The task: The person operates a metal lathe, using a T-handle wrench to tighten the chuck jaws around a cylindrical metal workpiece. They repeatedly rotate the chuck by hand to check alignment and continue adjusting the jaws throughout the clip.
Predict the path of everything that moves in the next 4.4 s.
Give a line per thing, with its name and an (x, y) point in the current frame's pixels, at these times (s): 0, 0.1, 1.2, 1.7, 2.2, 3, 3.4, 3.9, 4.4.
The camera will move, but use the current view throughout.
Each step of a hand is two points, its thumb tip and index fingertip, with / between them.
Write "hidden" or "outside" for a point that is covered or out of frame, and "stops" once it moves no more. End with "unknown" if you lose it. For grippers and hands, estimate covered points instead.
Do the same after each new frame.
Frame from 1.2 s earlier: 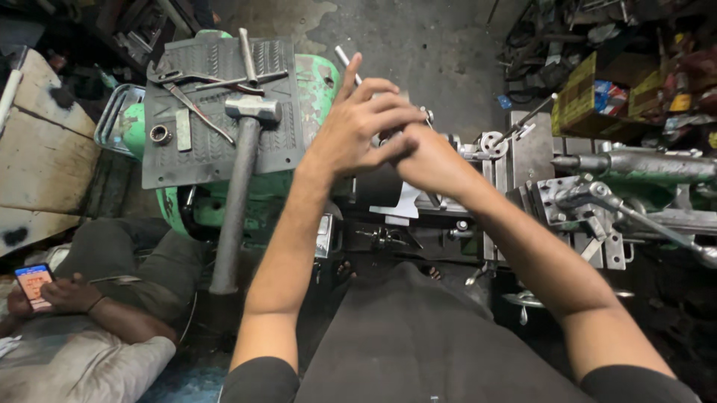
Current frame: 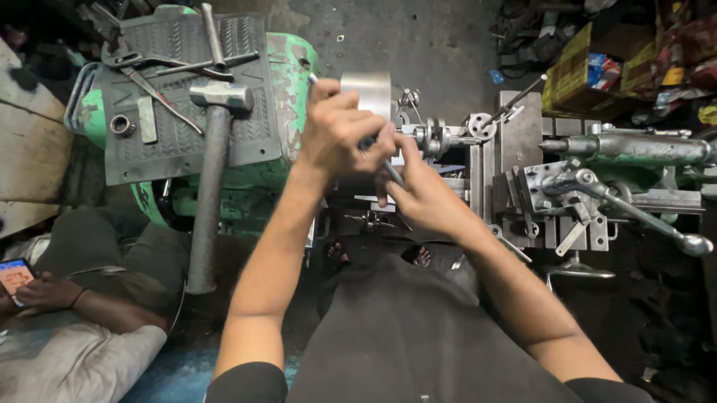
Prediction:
T-handle chuck wrench: (365, 142) (375, 183) (391, 163) (364, 197) (361, 220) (373, 245) (351, 272) (401, 259) (407, 272)
left hand: (390, 129)/(373, 136) (388, 168)/(370, 173) (356, 174)/(347, 164) (291, 237)/(300, 214) (290, 248)/(312, 247) (276, 225)/(309, 216) (305, 227)/(288, 222) (313, 243)/(279, 219) (319, 233)/(302, 214)
right hand: (386, 183)/(390, 141) (392, 211)/(392, 174) (413, 178)/(389, 158) (387, 205)/(371, 197) (424, 239)/(365, 226) (390, 262)/(363, 246) (369, 286)/(347, 272) (404, 270)/(397, 254) (411, 283)/(401, 268)

